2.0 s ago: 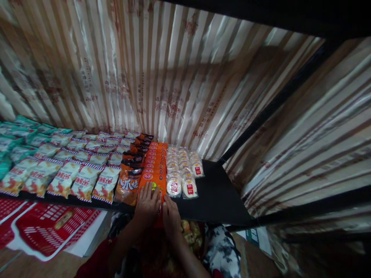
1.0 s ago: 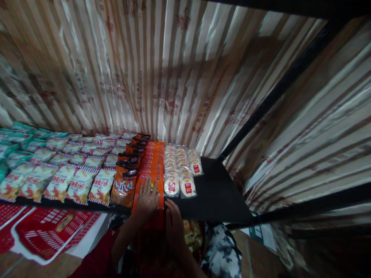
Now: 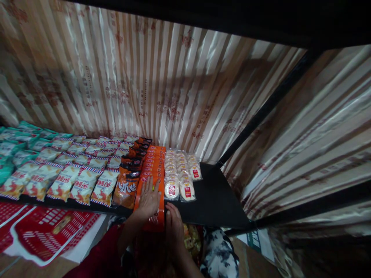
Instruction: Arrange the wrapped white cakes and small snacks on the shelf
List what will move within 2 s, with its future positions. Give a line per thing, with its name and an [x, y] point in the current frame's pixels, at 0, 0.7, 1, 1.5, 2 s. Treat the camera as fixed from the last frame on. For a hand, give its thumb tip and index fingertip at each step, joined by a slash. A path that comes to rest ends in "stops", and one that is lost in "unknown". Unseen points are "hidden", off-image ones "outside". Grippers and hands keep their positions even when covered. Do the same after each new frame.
left hand: [159, 192]/[159, 181] [161, 168]/[161, 163] stops

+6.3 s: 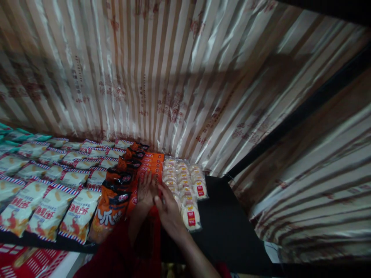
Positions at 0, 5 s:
left hand: [156, 185]/[155, 176] [170, 223]/[169, 207]

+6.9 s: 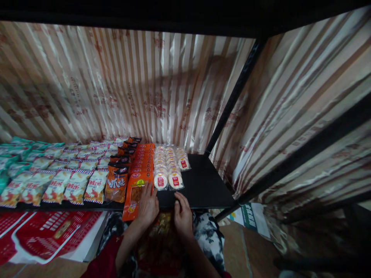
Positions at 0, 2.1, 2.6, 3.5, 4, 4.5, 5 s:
left hand: [154, 198]/[157, 189] [182, 184]/[180, 177] [181, 187]/[179, 178] [178, 184]/[179, 173] [177, 183]/[179, 171] [177, 184]/[179, 175] [179, 183]/[179, 177]
right hand: [178, 202]/[174, 195] [160, 157]/[162, 150] [159, 157]/[162, 150] [158, 156]/[161, 150] stops

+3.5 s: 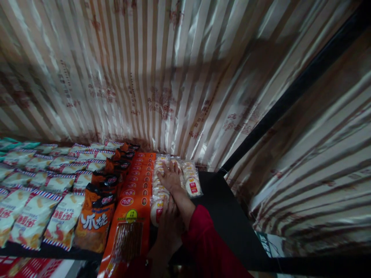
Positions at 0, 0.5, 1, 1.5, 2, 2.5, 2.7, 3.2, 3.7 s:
left hand: [184, 220]/[186, 204] [183, 218]/[186, 202] [183, 221]/[186, 207] [186, 220]/[185, 209] [189, 222]/[189, 204] [189, 221]/[189, 204] [188, 220]/[189, 204] [188, 222]/[190, 204] [190, 227]/[189, 206]
right hand: [158, 173]/[163, 163] [159, 173]/[164, 163] [158, 173]/[164, 163] [159, 171]/[164, 160] [192, 180]/[197, 170] [189, 177]/[193, 168] [188, 176]/[192, 168] [189, 177]/[192, 168] [200, 198]/[201, 186]

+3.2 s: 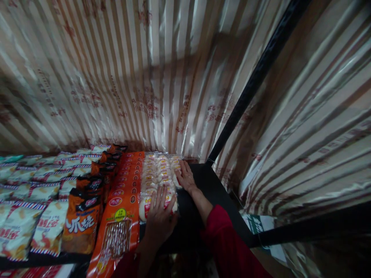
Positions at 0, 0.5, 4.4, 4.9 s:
left hand: [175, 212]/[176, 195] [177, 217]/[174, 198] outside outside
right hand: [177, 170]/[180, 161] [185, 188]/[187, 177] unknown

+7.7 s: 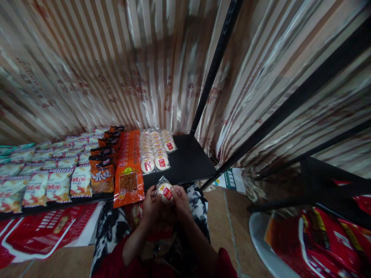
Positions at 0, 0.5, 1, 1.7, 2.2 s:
wrapped round white cake with red label: [165, 191] [162, 188] [158, 183] [151, 173] [148, 171]
left hand: [161, 194]/[154, 186] [157, 185]/[150, 180] [153, 182]/[148, 176] [149, 187]/[150, 178] [149, 188]/[152, 179]
right hand: [172, 188]/[172, 189] [170, 188]/[170, 187] [163, 186]/[162, 185] [155, 175]/[156, 176] [152, 172]/[154, 174]

